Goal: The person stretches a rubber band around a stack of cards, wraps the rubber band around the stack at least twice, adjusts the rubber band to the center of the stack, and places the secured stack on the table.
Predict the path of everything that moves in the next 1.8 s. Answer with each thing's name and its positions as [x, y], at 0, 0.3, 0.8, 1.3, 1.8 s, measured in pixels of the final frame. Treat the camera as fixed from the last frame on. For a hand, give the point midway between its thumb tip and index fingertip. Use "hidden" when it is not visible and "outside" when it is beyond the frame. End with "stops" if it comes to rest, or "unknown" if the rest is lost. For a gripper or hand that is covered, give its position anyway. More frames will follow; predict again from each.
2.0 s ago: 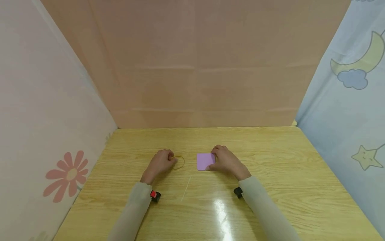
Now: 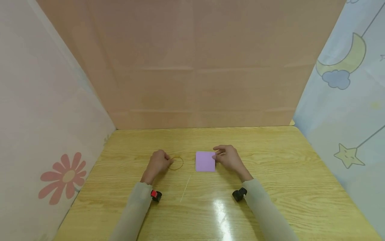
left hand: [174, 163] [174, 165] [173, 166] [178, 159] [182, 161]
right hand: [216, 155] [216, 156] [222, 155] [224, 157] [226, 158]

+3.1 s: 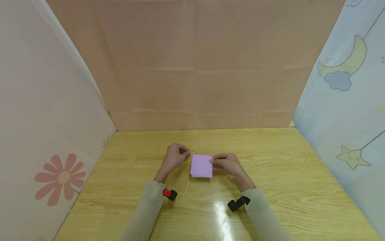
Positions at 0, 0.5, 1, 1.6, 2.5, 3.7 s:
stack of purple cards: [202, 166] [203, 164] [206, 162] [208, 160] [209, 158] [211, 153]
yellow rubber band: [194, 154] [195, 158] [197, 158] [200, 157] [204, 157] [204, 149]
left hand: [193, 154] [195, 158] [197, 162] [201, 167] [206, 173] [212, 158]
right hand: [214, 161] [216, 159] [219, 158] [220, 156] [221, 156] [223, 153]

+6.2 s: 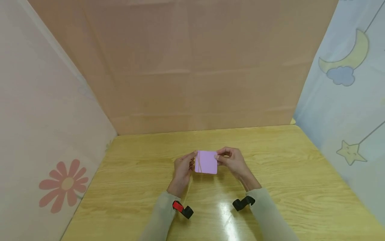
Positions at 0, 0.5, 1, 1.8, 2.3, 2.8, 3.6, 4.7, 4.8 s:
stack of purple cards: [206, 162] [206, 163] [208, 162] [206, 161] [207, 160] [207, 160] [206, 157] stops
yellow rubber band: [199, 163] [200, 163] [202, 162] [200, 161] [202, 159] [201, 159] [201, 156] stops
left hand: [200, 154] [200, 155] [201, 155] [200, 156] [203, 167] [201, 167] [201, 164] [205, 163] [206, 164]

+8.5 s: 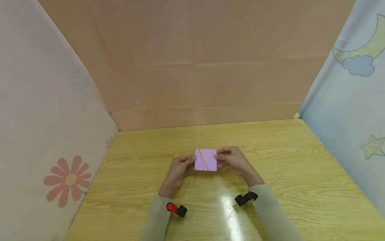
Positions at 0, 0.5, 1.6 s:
right hand: [217, 157] [217, 159] [212, 152]

